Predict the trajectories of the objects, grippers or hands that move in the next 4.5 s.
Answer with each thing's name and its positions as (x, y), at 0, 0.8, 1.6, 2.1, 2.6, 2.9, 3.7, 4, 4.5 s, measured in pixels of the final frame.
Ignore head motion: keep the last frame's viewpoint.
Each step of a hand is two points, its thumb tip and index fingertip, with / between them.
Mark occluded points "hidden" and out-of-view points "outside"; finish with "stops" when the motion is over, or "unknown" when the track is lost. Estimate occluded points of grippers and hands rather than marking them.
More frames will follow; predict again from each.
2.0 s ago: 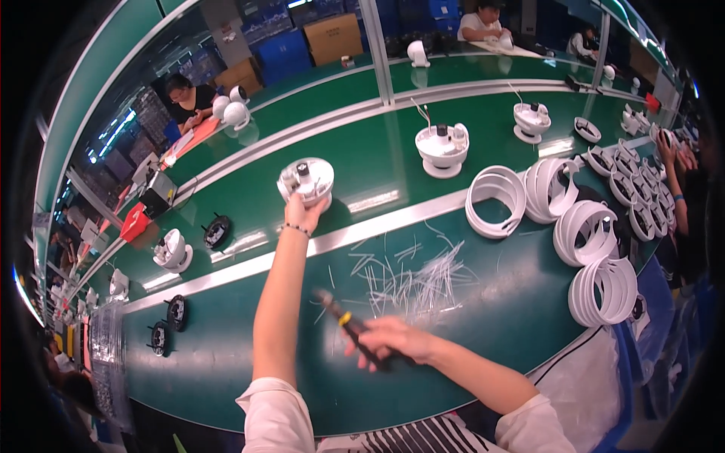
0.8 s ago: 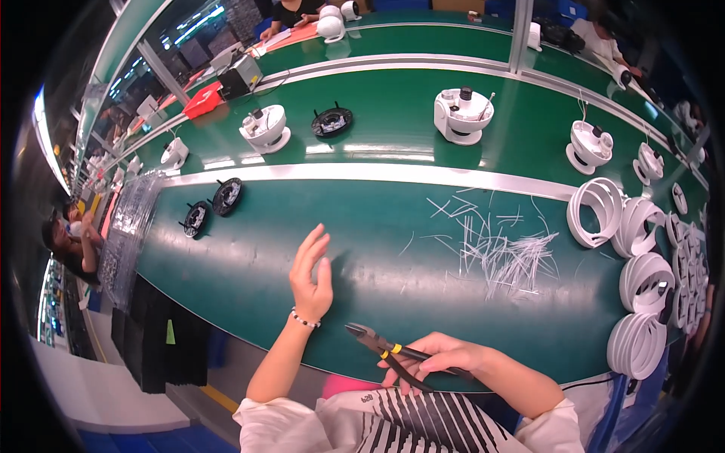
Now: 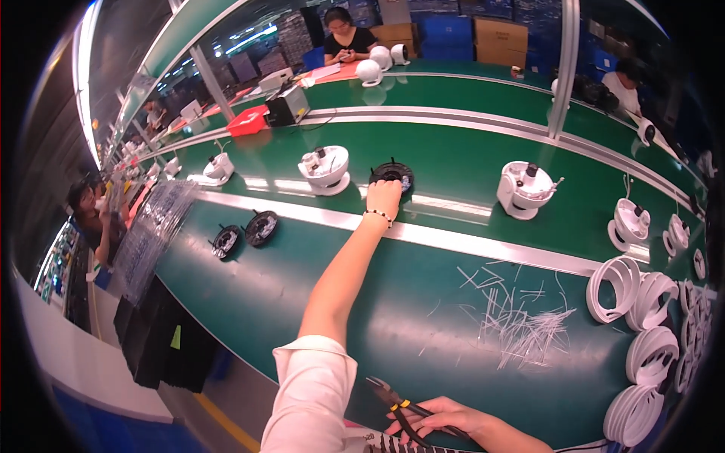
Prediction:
black and yellow cutting pliers: (402, 408) (430, 398) (412, 400) (408, 395) (426, 387) (420, 376) (432, 370) (425, 372) (418, 386)
black disc with circuit board: (392, 179) (313, 223) stops
left hand: (392, 193)/(392, 191) outside outside outside outside (298, 437)/(310, 437) (322, 430)/(326, 423) (353, 439)/(359, 433) (370, 435)/(376, 426)
right hand: (420, 423)/(392, 418) (467, 409)/(406, 411) (445, 410)/(395, 413) (440, 404)/(393, 406) (460, 394)/(406, 401) (452, 389)/(401, 394) (460, 383)/(412, 384) (450, 392)/(403, 384) (445, 404)/(398, 394)

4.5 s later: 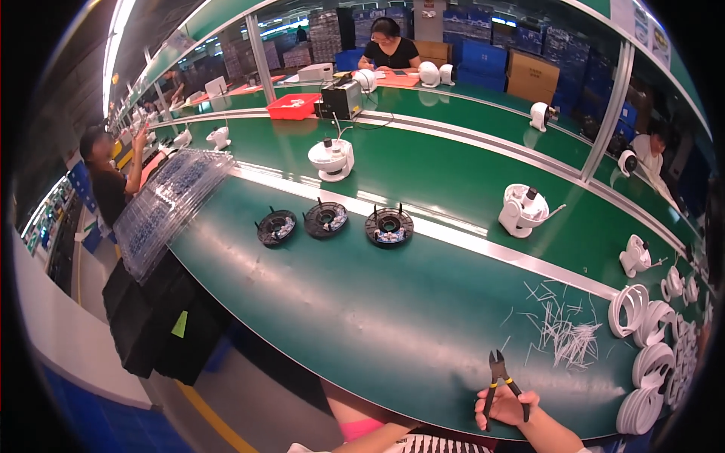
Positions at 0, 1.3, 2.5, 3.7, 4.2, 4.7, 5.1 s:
black and yellow cutting pliers: (501, 384) (559, 336) (559, 326) (558, 326) (556, 323) (573, 322) (573, 325)
white camera housing: (331, 159) (540, 232) (553, 280) (549, 281) (544, 280) (526, 233) (517, 207)
left hand: (415, 441)/(418, 432) (534, 248)/(535, 223) (540, 273)/(563, 258) (537, 275)/(554, 253) (537, 268)/(559, 250) (526, 253)/(526, 224) (528, 224)/(512, 213)
right hand: (524, 396)/(481, 393) (569, 355)/(541, 341) (564, 335)/(547, 336) (561, 337)/(546, 340) (560, 333)/(544, 334) (578, 338)/(558, 329) (581, 341)/(556, 333)

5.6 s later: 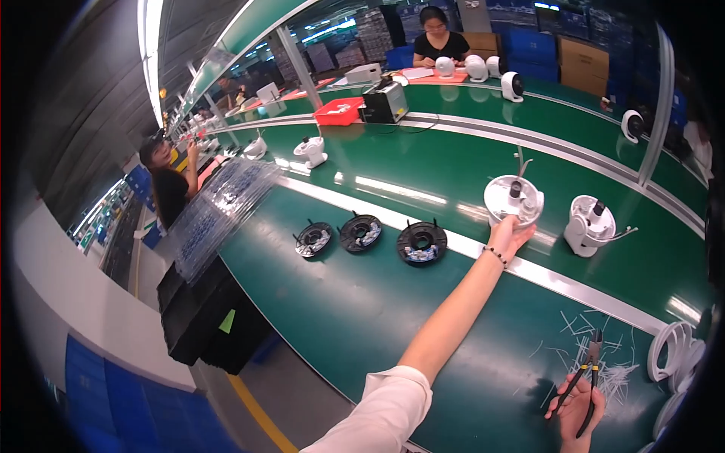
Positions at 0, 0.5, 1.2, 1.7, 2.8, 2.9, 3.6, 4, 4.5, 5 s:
black and yellow cutting pliers: (589, 369) (609, 362) (624, 355) (627, 362) hidden hidden (542, 400) (531, 401) stops
white camera housing: (513, 202) (656, 258) (657, 315) (649, 323) (585, 210) (584, 225) (607, 237) stops
black disc with circuit board: (421, 242) (421, 242) (421, 242) (421, 242) (421, 242) (421, 242) (421, 242) (421, 242) (429, 244) (461, 228)
white plastic ring: (671, 351) (671, 351) (671, 351) (671, 351) (671, 351) (671, 351) (671, 351) (670, 348) (674, 351) (664, 282)
left hand: (517, 218)/(521, 213) (553, 268)/(562, 245) (569, 328)/(590, 290) (569, 333)/(588, 297) (540, 200)/(549, 212) (544, 209)/(552, 221) (478, 245)/(490, 231) (415, 210)/(411, 196) (425, 238)/(412, 212) (447, 219)/(442, 209)
right hand: (598, 384)/(571, 376) (606, 394)/(570, 374) (615, 383)/(583, 363) (622, 382)/(593, 373) (488, 427)/(499, 403) (481, 424)/(494, 402) (518, 420)/(547, 392) (680, 328)/(683, 346) (674, 326)/(675, 336) (625, 337)/(638, 322)

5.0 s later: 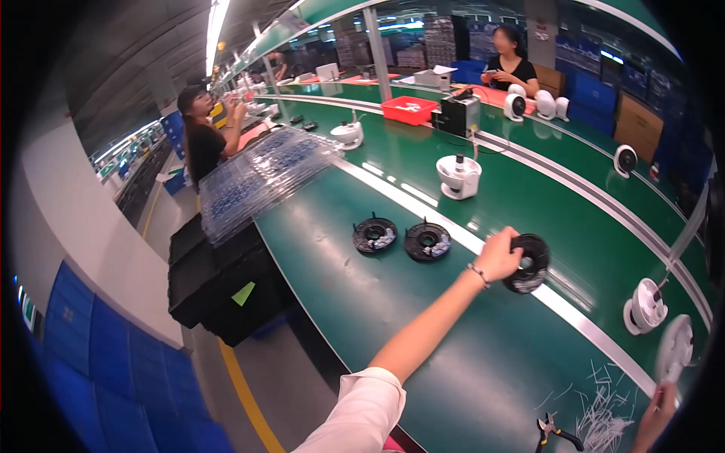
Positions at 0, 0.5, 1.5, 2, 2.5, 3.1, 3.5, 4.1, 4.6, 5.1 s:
black disc with circuit board: (524, 263) (543, 309) (557, 320) (586, 342) (586, 352) (594, 344) (592, 353) (631, 385) (657, 391) (657, 348)
white plastic ring: (674, 351) (540, 375) (600, 352) (602, 349) (581, 350) (588, 346) (588, 353) (627, 385) (657, 389) (653, 347)
left hand: (514, 251)/(510, 240) (528, 300)/(528, 292) (527, 309)/(524, 294) (550, 339)/(549, 324) (544, 318)/(566, 335) (532, 303)/(567, 329) (536, 319)/(560, 344) (560, 354)/(576, 363) (587, 345)/(596, 364) (600, 304)/(606, 320)
right hand: (635, 392)/(647, 381) (540, 404)/(559, 382) (565, 379)/(605, 328) (551, 373)/(614, 330) (534, 387)/(589, 325) (518, 389)/(571, 326) (524, 403)/(567, 334) (532, 406)/(592, 364) (568, 421)/(588, 408) (573, 423)/(606, 394)

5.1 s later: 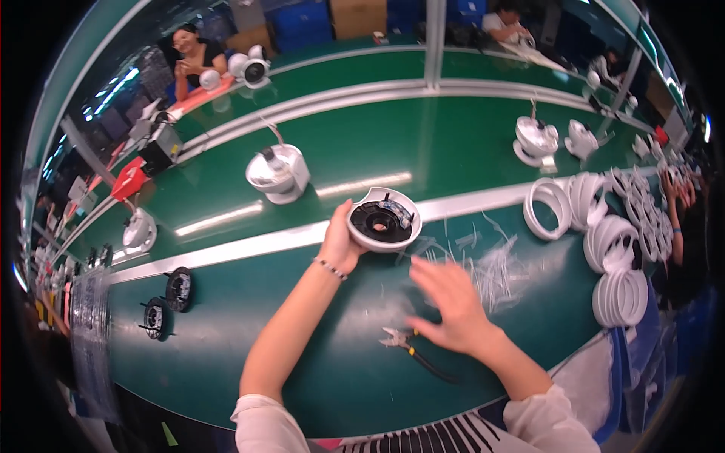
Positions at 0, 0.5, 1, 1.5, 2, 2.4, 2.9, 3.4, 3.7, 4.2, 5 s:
black and yellow cutting pliers: (412, 343) (412, 343) (415, 350) (391, 263) (363, 215) (373, 230) (373, 349) (348, 387) stops
white camera housing: (278, 172) (278, 172) (290, 172) (274, 202) (278, 222) (291, 218) (285, 175) (319, 173) stops
black disc with circuit board: (382, 222) (501, 156) stops
black disc with circuit board: (179, 289) (179, 289) (179, 289) (179, 289) (179, 289) (179, 289) (179, 289) (179, 289) (179, 289) (185, 292) (293, 263)
white plastic ring: (384, 220) (501, 156) stops
white plastic ring: (547, 208) (547, 208) (547, 208) (547, 208) (547, 208) (547, 208) (547, 208) (547, 208) (547, 208) (550, 213) (364, 359)
left hand: (348, 201)/(373, 204) (307, 174)/(327, 185) (305, 173)/(309, 171) (306, 235)/(296, 196) (308, 245)/(299, 201) (312, 245)/(301, 204) (294, 190)/(300, 180) (217, 229)/(225, 220) (163, 278)/(151, 272) (184, 290)/(166, 278) (273, 258)/(275, 245)
right hand: (416, 326)/(415, 280) (442, 384)/(428, 325) (447, 379)/(431, 339) (465, 283)/(386, 280) (418, 228)/(358, 234) (421, 252)/(376, 242) (415, 382)/(383, 336) (425, 349)/(423, 318) (538, 204)/(547, 206) (546, 205)/(550, 204) (386, 355)/(388, 333)

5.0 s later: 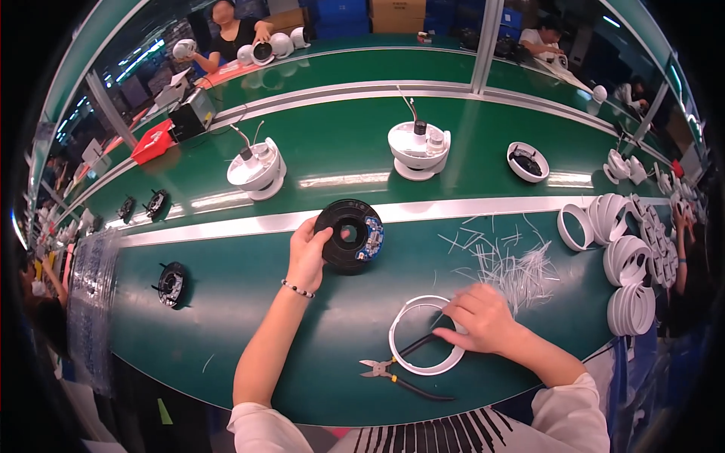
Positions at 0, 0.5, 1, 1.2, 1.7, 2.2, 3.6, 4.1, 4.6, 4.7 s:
black and yellow cutting pliers: (395, 369) (395, 369) (395, 369) (395, 369) (395, 369) (395, 369) (395, 369) (437, 317) (504, 251) (505, 250)
white camera housing: (257, 170) (257, 170) (257, 170) (257, 170) (257, 170) (257, 170) (257, 170) (374, 149) (438, 214) (445, 219)
black disc with circuit board: (349, 236) (366, 236) (448, 281) (445, 280) (401, 277) (403, 274) (469, 168) (509, 158) stops
white plastic ring: (427, 335) (439, 294) (447, 279) (444, 279) (403, 278) (406, 273) (471, 169) (509, 158) stops
left hand: (329, 228)/(330, 216) (344, 246)/(341, 224) (346, 258)/(393, 251) (350, 260)/(388, 246) (328, 253)/(395, 247) (358, 266)/(395, 254) (427, 164)/(397, 161) (381, 161)/(378, 155) (420, 248)/(415, 199) (422, 254)/(421, 203)
right hand: (439, 335)/(447, 312) (435, 343)/(451, 249) (389, 323)/(426, 238) (384, 325)/(415, 243) (388, 332)/(411, 247) (391, 327)/(414, 242) (445, 395)/(414, 354) (457, 330)/(458, 303) (513, 274)/(474, 281) (512, 273)/(475, 279)

